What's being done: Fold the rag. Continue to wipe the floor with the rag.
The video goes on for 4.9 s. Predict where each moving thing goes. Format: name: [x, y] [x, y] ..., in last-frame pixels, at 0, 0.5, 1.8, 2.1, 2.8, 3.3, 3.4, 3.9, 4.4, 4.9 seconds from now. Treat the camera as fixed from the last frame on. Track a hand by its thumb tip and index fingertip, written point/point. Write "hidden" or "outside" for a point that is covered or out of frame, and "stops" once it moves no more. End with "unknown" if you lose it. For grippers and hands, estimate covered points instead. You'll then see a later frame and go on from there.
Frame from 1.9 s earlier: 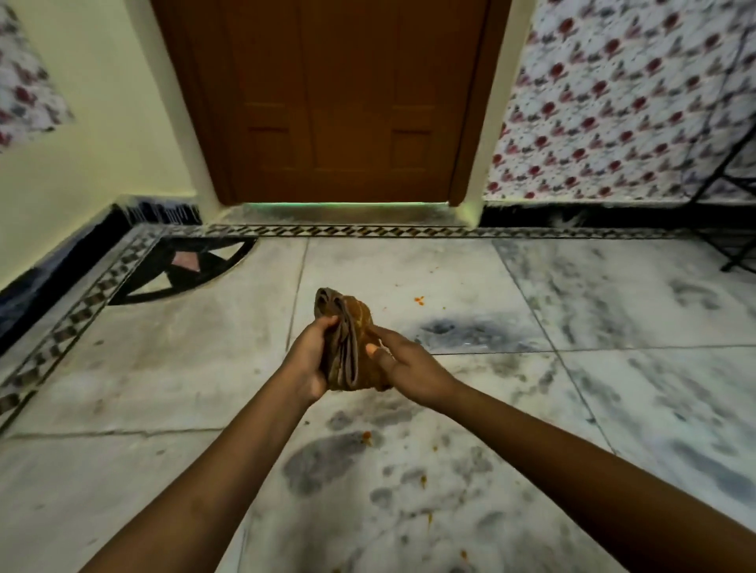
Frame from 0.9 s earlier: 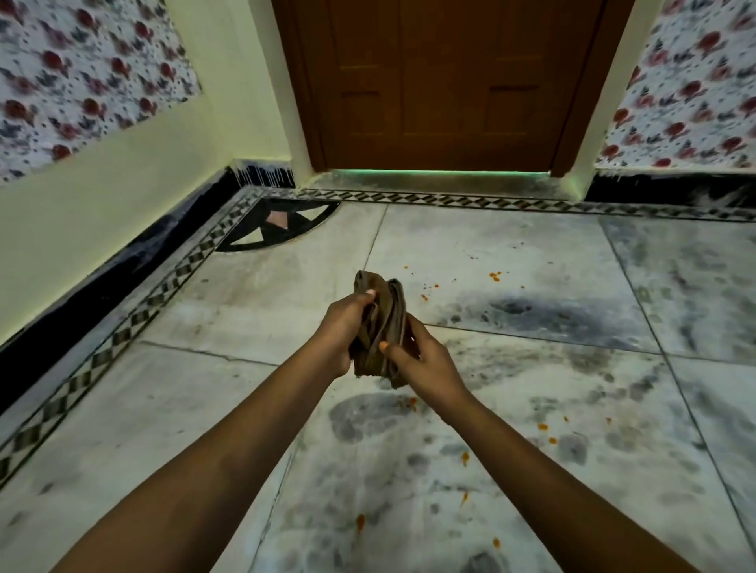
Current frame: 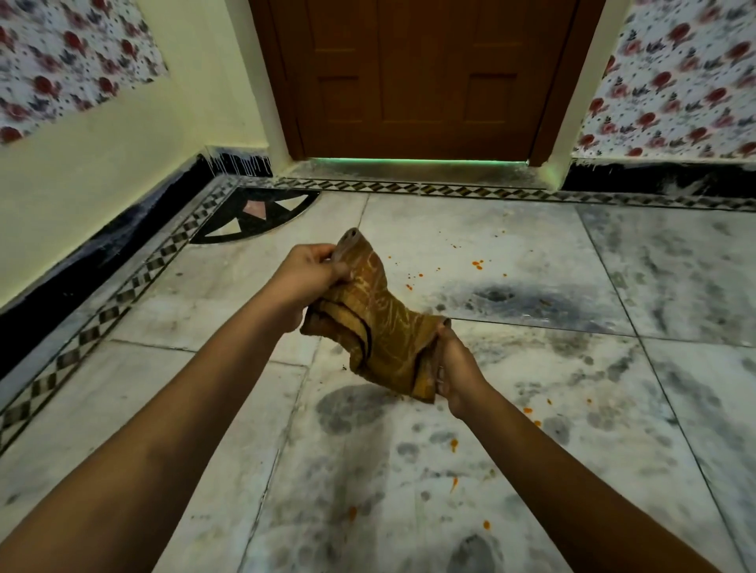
mustard-brown patterned rag: [376, 324] [417, 306] [408, 349] [414, 360] [421, 326] [364, 259] [366, 254] [374, 281] [382, 268] [378, 270]
left hand: [351, 270]/[360, 258] [432, 278]/[448, 258] [381, 334]/[375, 322] [392, 348]/[397, 333] [416, 305]/[427, 312] [372, 261]/[362, 248] [367, 257]/[361, 238] [393, 278]/[378, 260] [402, 276]/[400, 256] [397, 276]/[392, 258]
right hand: [436, 325]/[419, 336] [439, 322]/[403, 326] [439, 322]/[406, 324] [440, 326]/[415, 334] [460, 305]/[447, 309] [455, 319]/[477, 304] [454, 320]/[475, 304] [463, 306]/[487, 292] stops

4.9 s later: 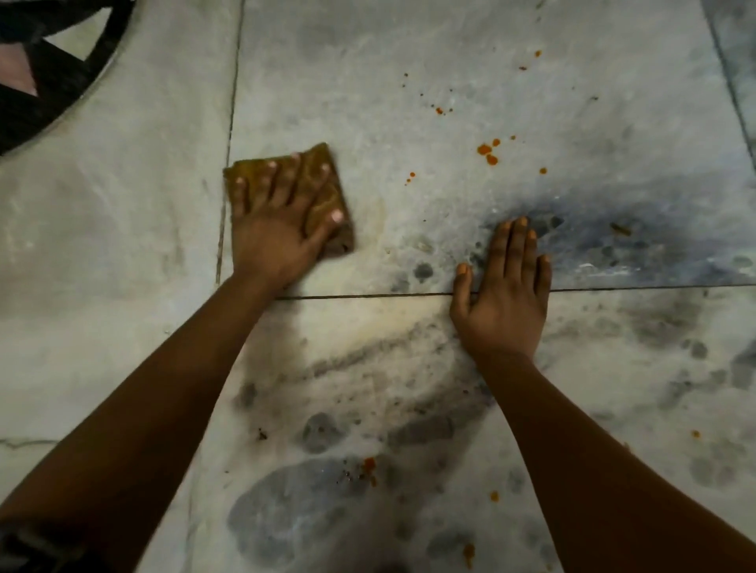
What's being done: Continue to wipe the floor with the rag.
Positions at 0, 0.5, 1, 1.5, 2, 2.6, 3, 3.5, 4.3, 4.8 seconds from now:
mustard-brown patterned rag: [291, 203] [307, 198] [343, 181] [308, 191] [325, 208] [346, 118] [404, 77] [421, 85] [402, 81] [439, 87]
left hand: [332, 213]/[317, 165] [350, 204]/[332, 158] [383, 188]/[372, 142] [350, 196]/[332, 149] [377, 232]/[343, 157] [404, 139]/[366, 73] [463, 94]/[433, 41] [469, 107]/[458, 56] [451, 86]/[435, 48] [494, 96]/[473, 53]
right hand: [466, 262]/[511, 222] [468, 263]/[512, 225] [467, 263]/[511, 225] [467, 262]/[510, 225] [484, 252]/[528, 211] [517, 215]/[566, 174] [519, 214]/[564, 178] [518, 214]/[564, 178] [517, 216]/[571, 173] [517, 217]/[575, 173]

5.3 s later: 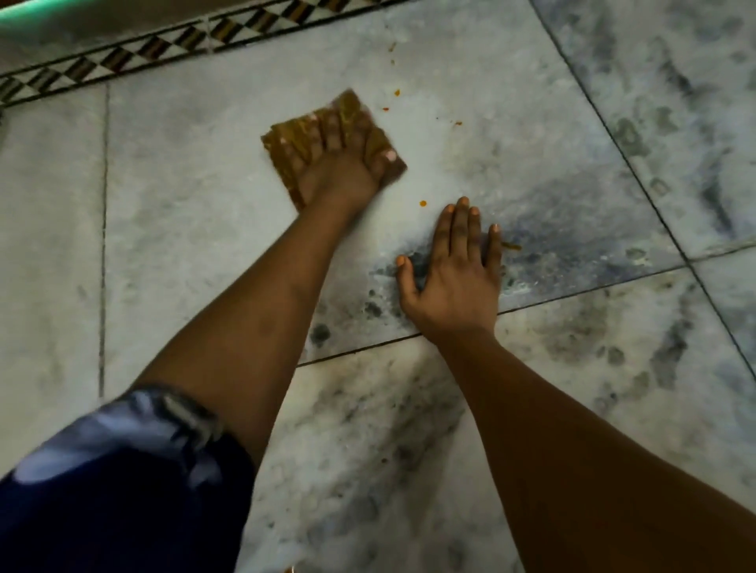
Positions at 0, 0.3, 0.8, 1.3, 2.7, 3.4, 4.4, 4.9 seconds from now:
mustard-brown patterned rag: [333, 151] [335, 169] [328, 106] [348, 75] [401, 94] [380, 89] [352, 151] [345, 196]
left hand: [391, 155]/[362, 111] [390, 164]/[359, 118] [380, 105]/[348, 67] [401, 76]/[371, 37] [430, 114]/[426, 66] [427, 93]/[405, 55] [402, 157]/[380, 116] [393, 205]/[369, 159]
right hand: [404, 256]/[453, 202] [427, 245]/[476, 202] [507, 212]/[550, 163] [506, 209]/[550, 162] [506, 209]/[549, 161] [509, 211]/[551, 159] [499, 216]/[552, 164] [548, 258]/[589, 200]

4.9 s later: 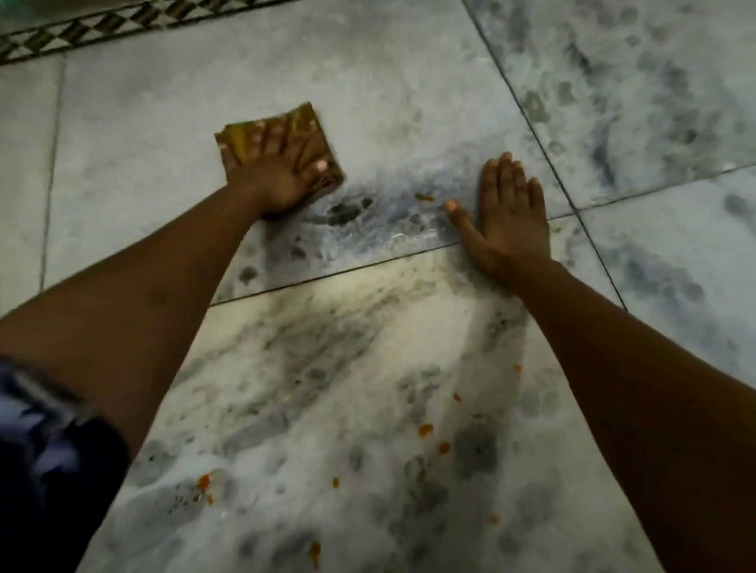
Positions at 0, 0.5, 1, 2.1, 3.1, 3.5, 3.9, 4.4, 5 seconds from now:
mustard-brown patterned rag: [279, 154] [346, 176] [278, 214] [425, 141] [161, 394] outside [121, 531] [133, 553] [135, 542]
left hand: [322, 163]/[303, 121] [392, 191]/[378, 141] [324, 231]/[305, 179] [477, 152]/[454, 113] [188, 376]/[202, 326] outside [179, 527]/[141, 459] outside/[177, 491] [184, 560]/[173, 479]
right hand: [453, 206]/[494, 158] [457, 198]/[498, 155] [455, 197]/[498, 156] [465, 197]/[505, 157] [376, 357]/[398, 289] [278, 508]/[301, 414] [326, 494]/[344, 410] [323, 529]/[345, 414] [329, 523]/[344, 415]

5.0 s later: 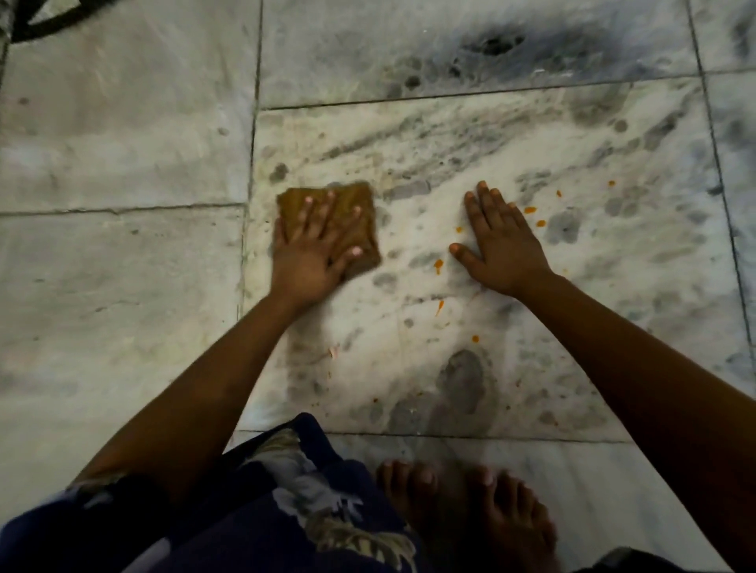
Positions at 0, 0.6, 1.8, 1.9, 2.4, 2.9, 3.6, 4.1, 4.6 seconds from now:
mustard-brown patterned rag: [327, 232] [342, 190] [425, 154] [441, 171] [430, 193] [415, 174] [528, 216] [545, 164] [575, 152]
left hand: [358, 246]/[349, 206] [370, 195]/[358, 160] [463, 168]/[457, 126] [478, 192]/[477, 148] [462, 214]/[466, 172] [453, 193]/[451, 152] [556, 251]/[570, 207] [576, 194]/[583, 150] [612, 184]/[620, 136]
right hand: [453, 246]/[471, 191] [457, 243]/[470, 192] [564, 284]/[605, 233] [563, 283]/[606, 233] [560, 285]/[602, 235] [558, 284]/[601, 232] [591, 271]/[634, 229] [603, 271]/[640, 229] [647, 265]/[696, 232]

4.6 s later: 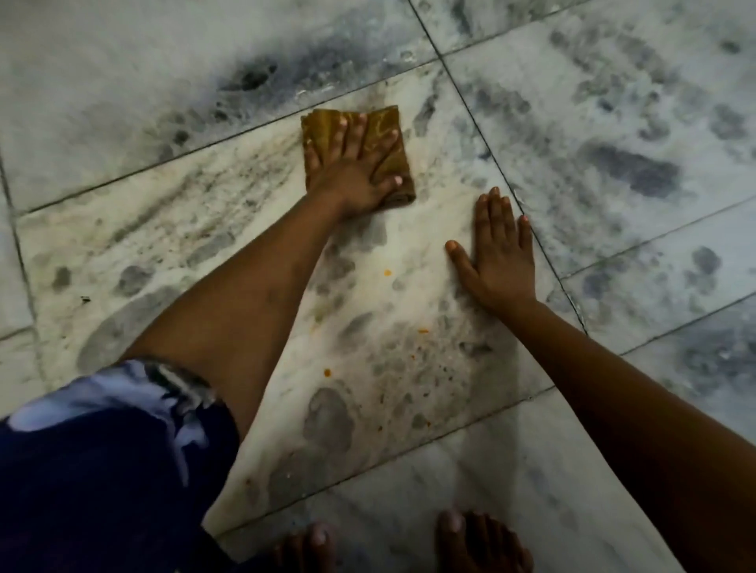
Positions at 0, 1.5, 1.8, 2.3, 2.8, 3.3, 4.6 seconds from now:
mustard-brown patterned rag: [358, 158] [342, 166] [349, 227] [311, 298] [272, 292] [265, 256] [450, 339]
left hand: [400, 177]/[391, 132] [380, 193]/[376, 146] [383, 253]/[388, 207] [347, 323]/[350, 276] [314, 312]/[304, 266] [307, 271]/[295, 231] [485, 387]/[493, 332]
right hand: [452, 242]/[484, 196] [451, 242]/[489, 197] [446, 276]/[481, 224] [426, 300]/[447, 249] [428, 308]/[447, 251] [440, 302]/[454, 249] [532, 323]/[548, 274]

